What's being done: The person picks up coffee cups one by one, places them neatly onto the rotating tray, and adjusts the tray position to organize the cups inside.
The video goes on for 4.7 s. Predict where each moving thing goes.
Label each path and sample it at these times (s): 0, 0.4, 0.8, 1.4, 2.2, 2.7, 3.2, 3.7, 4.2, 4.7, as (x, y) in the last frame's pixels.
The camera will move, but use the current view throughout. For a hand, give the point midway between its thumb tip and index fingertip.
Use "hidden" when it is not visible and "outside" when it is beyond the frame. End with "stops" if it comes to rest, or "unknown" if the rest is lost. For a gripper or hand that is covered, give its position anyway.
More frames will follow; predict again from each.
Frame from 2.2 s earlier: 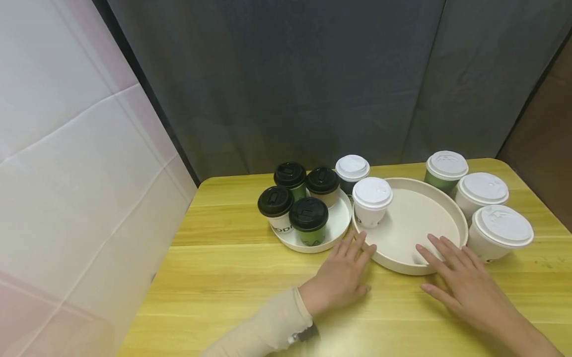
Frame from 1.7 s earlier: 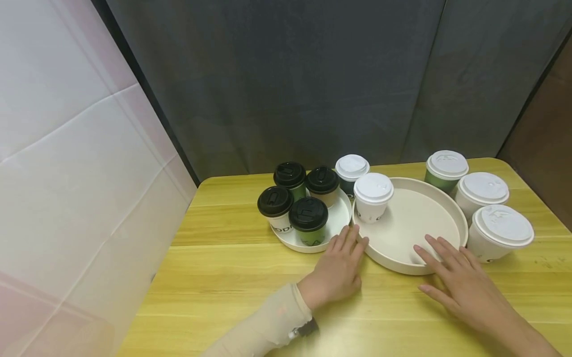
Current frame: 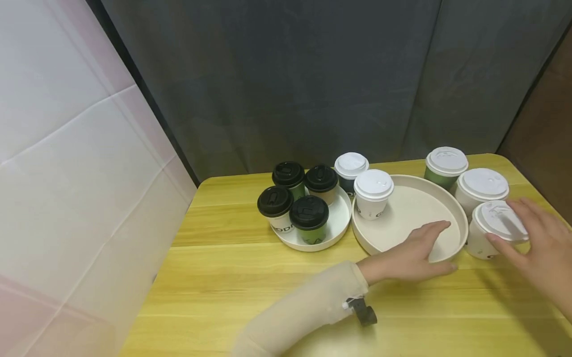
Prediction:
white cup with white lid: (495, 229) (495, 229) (498, 228) (500, 228) (501, 227) (471, 223) (439, 218) (410, 216) (393, 218) (386, 221)
left hand: (437, 241) (457, 235) (466, 235) (471, 237) (467, 238) (440, 238) (410, 234) (384, 232) (368, 233) (361, 237)
right hand: (483, 215) (487, 215) (488, 216) (491, 214) (492, 209) (461, 214) (428, 213) (400, 214) (385, 218) (379, 220)

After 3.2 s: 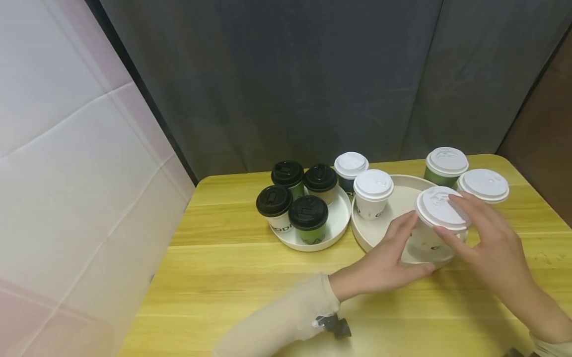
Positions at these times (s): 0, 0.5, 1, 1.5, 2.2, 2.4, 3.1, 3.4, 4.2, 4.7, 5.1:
white cup with white lid: (440, 219) (410, 217) (394, 219) (385, 222) stops
left hand: (410, 235) (384, 233) (368, 234) (361, 237) stops
right hand: (428, 214) (400, 215) (385, 218) (378, 221) (375, 223) (375, 223) (375, 224) (375, 224) (417, 232) (427, 243) (426, 252)

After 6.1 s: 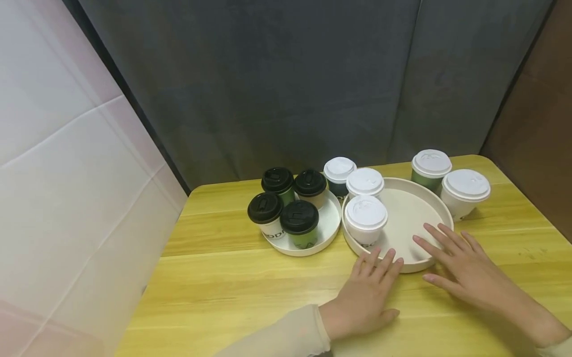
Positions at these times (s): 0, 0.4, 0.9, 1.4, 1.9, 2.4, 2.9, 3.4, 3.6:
white cup with white lid: (365, 187) (370, 183) (374, 181) (380, 181) stops
white cup with white lid: (366, 221) (361, 215) (359, 210) (358, 205) stops
left hand: (387, 284) (375, 278) (366, 276) (353, 266) (347, 261) (346, 260) (347, 257) (342, 224) unknown
right hand: (406, 256) (399, 258) (391, 262) (383, 265) (377, 265) (374, 265) (368, 244) (353, 195) unknown

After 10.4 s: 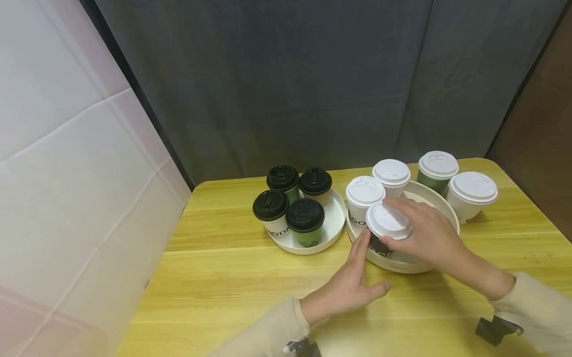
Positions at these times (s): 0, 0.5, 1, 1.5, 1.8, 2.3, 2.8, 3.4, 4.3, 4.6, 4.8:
right hand: (370, 219) (367, 222) (365, 222) (365, 223) (364, 222) (365, 222) (376, 217) (402, 231) (407, 252) stops

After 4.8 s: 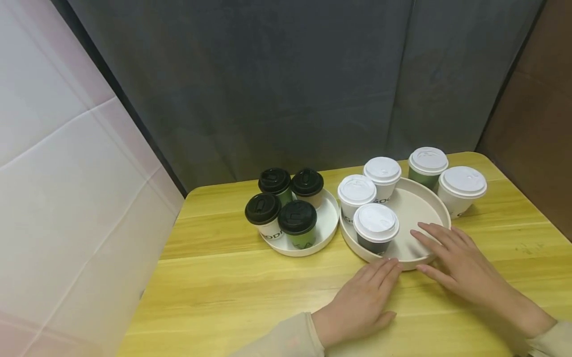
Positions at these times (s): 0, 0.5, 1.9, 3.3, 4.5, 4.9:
white cup with white lid: (382, 178) (391, 179) (407, 183) stops
white cup with white lid: (356, 197) (359, 190) (370, 179) stops
dark cup with white lid: (375, 229) (367, 224) (357, 210) stops
left hand: (384, 287) (370, 278) (348, 261) (346, 258) (406, 247) (431, 224)
right hand: (401, 249) (399, 248) (391, 251) (394, 250) (422, 215) (437, 194)

